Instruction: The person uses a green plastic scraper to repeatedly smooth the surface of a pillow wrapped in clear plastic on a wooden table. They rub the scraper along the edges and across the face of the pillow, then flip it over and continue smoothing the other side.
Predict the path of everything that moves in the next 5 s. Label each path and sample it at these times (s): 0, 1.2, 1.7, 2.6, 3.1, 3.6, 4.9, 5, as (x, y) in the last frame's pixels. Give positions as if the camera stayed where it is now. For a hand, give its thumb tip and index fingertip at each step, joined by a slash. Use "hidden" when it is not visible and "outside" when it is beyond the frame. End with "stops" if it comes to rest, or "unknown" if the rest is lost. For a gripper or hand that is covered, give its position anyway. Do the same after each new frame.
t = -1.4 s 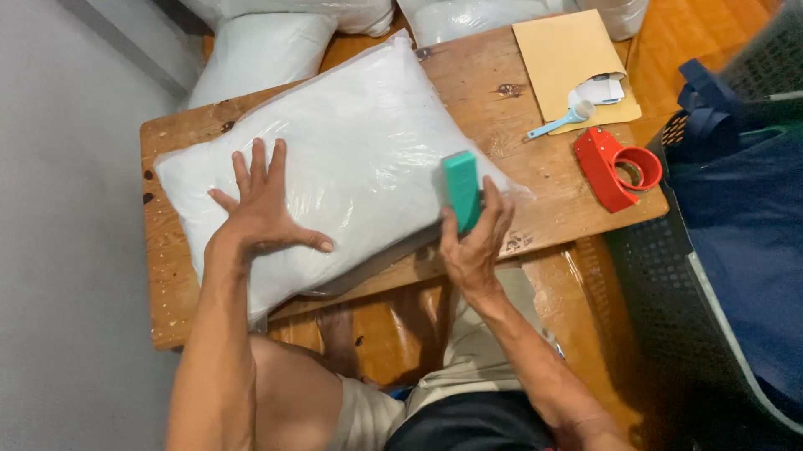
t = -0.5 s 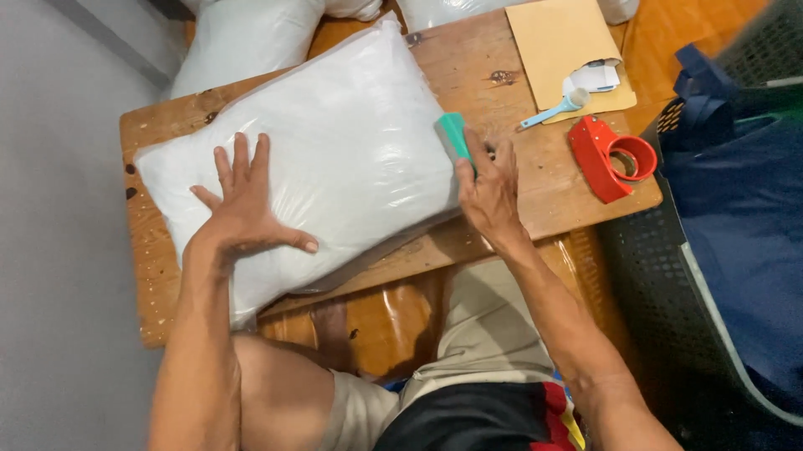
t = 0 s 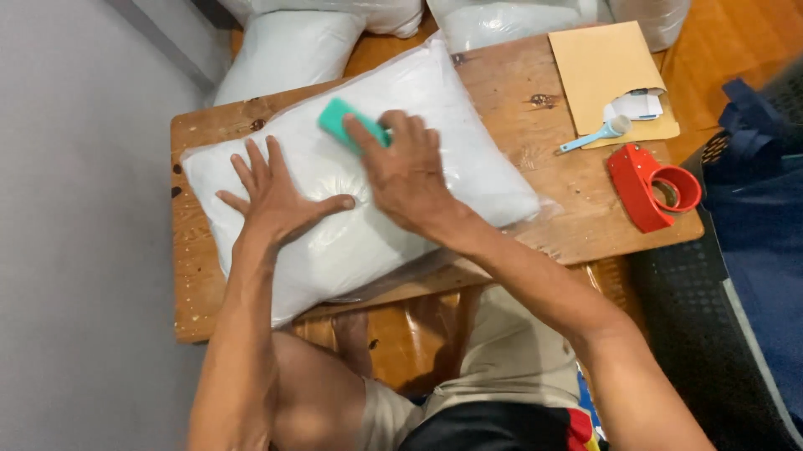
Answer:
white pillow wrapped in clear plastic: (358, 185) (353, 189) (345, 189) (351, 194) (360, 190) (350, 197) (339, 194) (335, 196)
green plastic scraper: (351, 127) (293, 147) (375, 36) (448, 48) (543, 211) (436, 36) (448, 50) (427, 55)
left hand: (359, 203)/(270, 139) (365, 232)/(277, 159) (375, 233)/(279, 163) (373, 234)/(280, 170) (369, 232)/(287, 168) (372, 243)/(284, 176) (367, 246)/(274, 177) (367, 243)/(274, 177)
right hand: (366, 158)/(348, 123) (315, 162)/(291, 140) (398, 62)/(385, 42) (451, 71)/(444, 35) (551, 226)/(537, 188) (433, 46)/(440, 57) (456, 67)/(458, 71) (435, 76)/(439, 63)

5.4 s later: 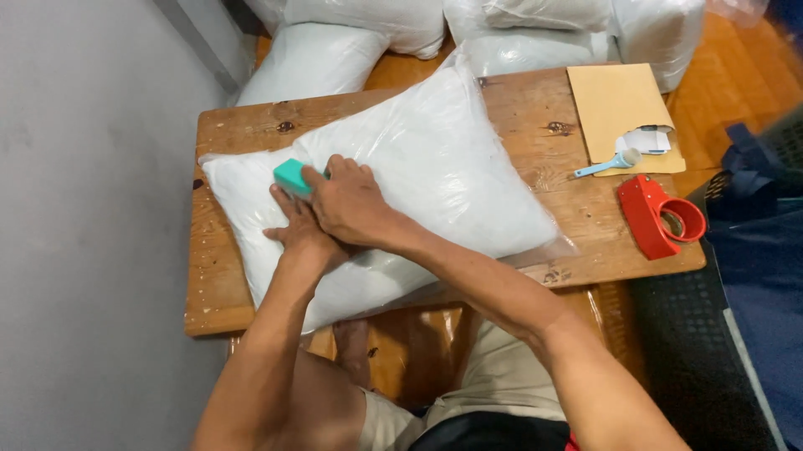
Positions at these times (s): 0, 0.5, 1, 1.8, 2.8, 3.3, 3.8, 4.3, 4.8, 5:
white pillow wrapped in clear plastic: (383, 194) (378, 199) (381, 198) (415, 183) stops
green plastic scraper: (299, 179) (499, 124) (342, 193) (455, 120) (518, 100) (419, 216) (534, 130) (596, 136) (558, 176) (568, 184)
left hand: (366, 251)/(314, 187) (393, 235)/(310, 174) (365, 244)/(302, 170) (344, 201)/(244, 165) (426, 251)/(373, 155) (436, 251)/(381, 158) (438, 249)/(380, 156) (433, 252)/(380, 156) stops
right hand: (312, 197)/(302, 171) (502, 135)/(505, 135) (352, 220)/(348, 190) (470, 139)/(464, 113) (530, 123)/(531, 93) (439, 230)/(417, 212) (550, 151)/(547, 130) (593, 157)/(611, 137) (547, 197)/(569, 171) (550, 202)/(586, 180)

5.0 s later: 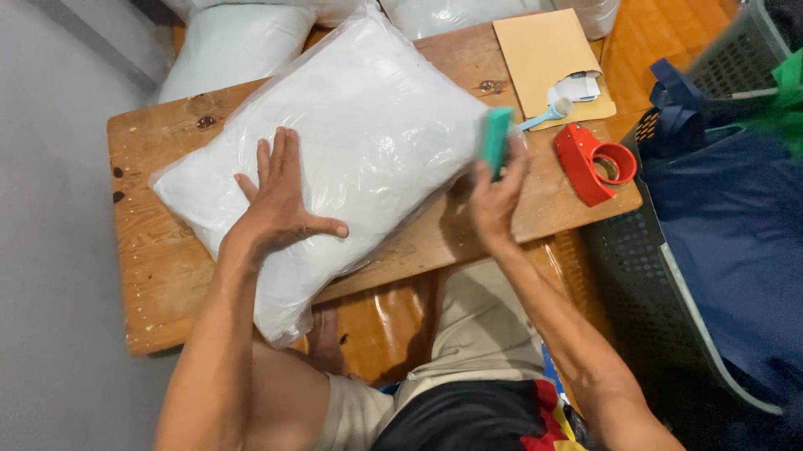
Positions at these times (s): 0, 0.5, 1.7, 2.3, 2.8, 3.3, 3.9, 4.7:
white pillow wrapped in clear plastic: (334, 157) (338, 157) (335, 163) (343, 164) (332, 172) (333, 169) (326, 178) (332, 177)
green plastic scraper: (496, 142) (411, 149) (329, 245) (307, 257) (293, 305) (288, 296) (227, 232) (273, 82)
left hand: (358, 237)/(293, 136) (255, 200)/(136, 185) (206, 284)/(258, 265) (207, 309)/(271, 281) (164, 303)/(216, 268) (180, 281)/(213, 236) (191, 269)/(211, 221) (188, 244)/(211, 210)
right hand: (481, 162)/(512, 135) (415, 173)/(418, 140) (356, 265)/(322, 242) (341, 262)/(304, 249) (314, 299)/(288, 294) (317, 285)/(284, 285) (265, 241)/(229, 223) (292, 98)/(290, 81)

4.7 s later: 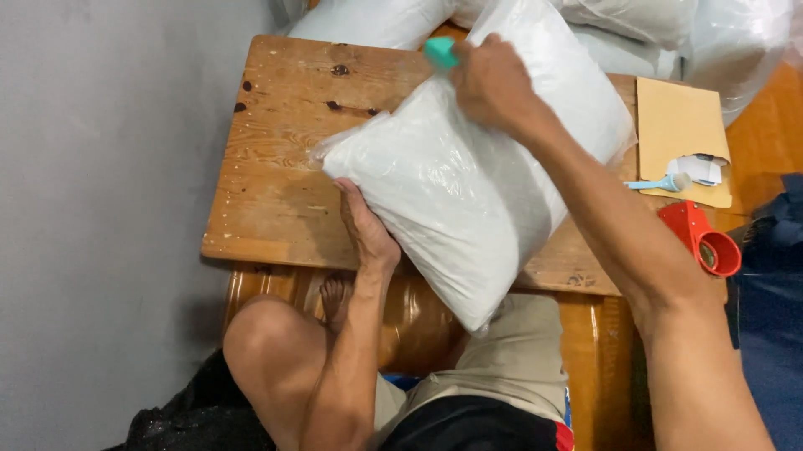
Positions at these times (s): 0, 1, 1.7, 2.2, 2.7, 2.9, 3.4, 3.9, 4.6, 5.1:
white pillow wrapped in clear plastic: (483, 160) (484, 157) (480, 159) (476, 154) (485, 141) (491, 134) (499, 139) (490, 137) (472, 136) (511, 136)
green plastic scraper: (443, 54) (469, 288) (553, 182) (470, 295) (616, 200) (443, 262) (424, 256) (631, 210) (591, 203) (649, 202)
left hand: (338, 171)/(352, 149) (374, 158)/(362, 150) (353, 154)/(355, 162) (357, 170)/(352, 185) (416, 217)/(394, 209) (421, 213)/(408, 205) (342, 210)/(413, 202) (447, 228)/(429, 218) (431, 234)/(410, 225) (452, 237)/(413, 181)
right hand: (455, 75)/(457, 58) (498, 279)/(470, 279) (554, 208)/(574, 168) (479, 316)/(480, 282) (596, 217)/(634, 195) (442, 284)/(452, 252) (431, 277)/(435, 243) (621, 218)/(627, 222) (589, 214)/(585, 213) (622, 221)/(675, 193)

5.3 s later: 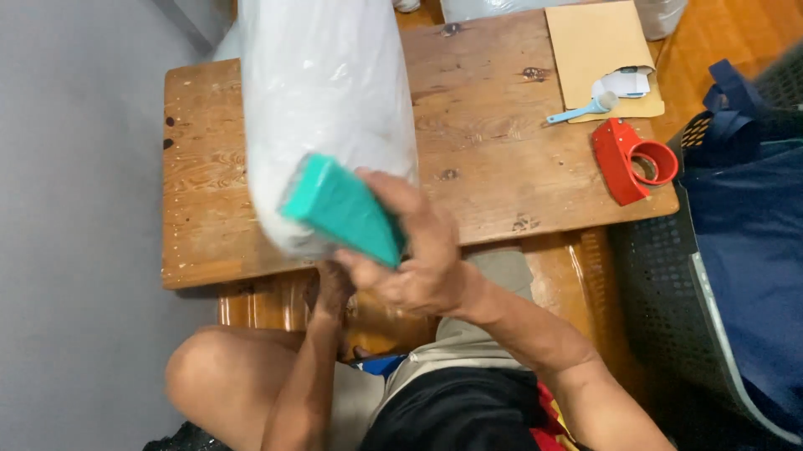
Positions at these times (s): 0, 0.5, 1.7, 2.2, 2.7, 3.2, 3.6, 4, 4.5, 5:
white pillow wrapped in clear plastic: (326, 106) (294, 152) (300, 161) (353, 151) (345, 141) (346, 133) (354, 124) (350, 127) (343, 120) (352, 116)
green plastic scraper: (341, 210) (342, 167) (373, 201) (417, 282) (516, 136) (462, 163) (414, 247) (534, 123) (462, 107) (344, 181)
left hand: (320, 210)/(300, 174) (214, 248)/(238, 222) (219, 231)/(251, 228) (384, 241)/(378, 253) (340, 199)/(302, 211) (342, 199)/(317, 215) (349, 202)/(334, 225) (354, 200)/(338, 219) (287, 225)/(335, 179) (280, 229)/(329, 176)
right hand: (354, 265)/(386, 184) (344, 187)/(352, 144) (378, 220)/(371, 184) (423, 309)/(417, 265) (503, 155)/(522, 131) (460, 182)/(476, 150) (421, 254)/(432, 219) (526, 137)/(547, 117) (465, 127)/(472, 88) (377, 174)/(358, 170)

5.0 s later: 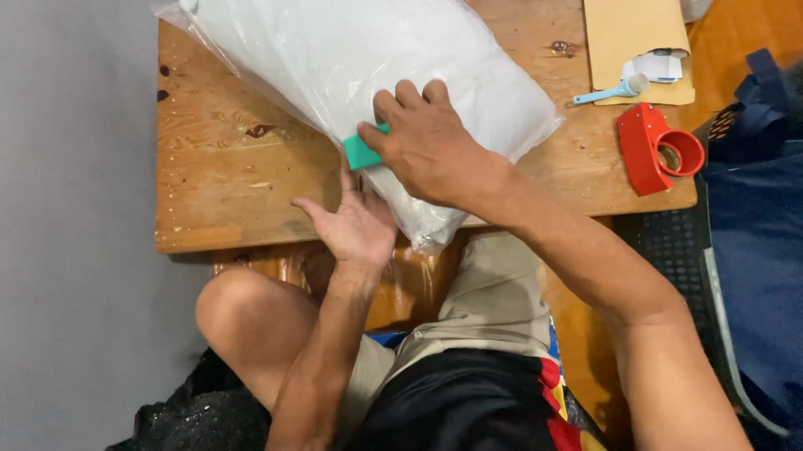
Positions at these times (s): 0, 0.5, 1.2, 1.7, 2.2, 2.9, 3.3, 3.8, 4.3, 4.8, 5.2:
white pillow wrapped in clear plastic: (376, 78) (374, 77) (382, 91) (390, 88) (392, 93) (370, 93) (373, 90) (371, 91) (372, 91) (378, 96) (374, 83)
green plastic scraper: (366, 149) (438, 102) (460, 218) (436, 279) (437, 261) (576, 109) (421, 148) (394, 166) (427, 189) (530, 117) (478, 128)
left hand: (292, 197)/(346, 143) (297, 187)/(350, 144) (429, 185)/(419, 192) (433, 178)/(424, 199) (374, 159)/(420, 160) (391, 181)/(383, 200) (396, 199)/(394, 215) (394, 202)/(394, 227) (397, 194)/(350, 185) (370, 193)/(286, 156) (447, 155)/(419, 97)
right hand: (403, 145)/(383, 138) (457, 129)/(440, 89) (458, 239)/(467, 203) (447, 290)/(433, 262) (443, 283)/(437, 249) (559, 126)/(589, 111) (435, 166)/(421, 143) (410, 183)/(385, 164) (428, 210)/(413, 192) (526, 135)/(537, 102) (474, 158)/(479, 120)

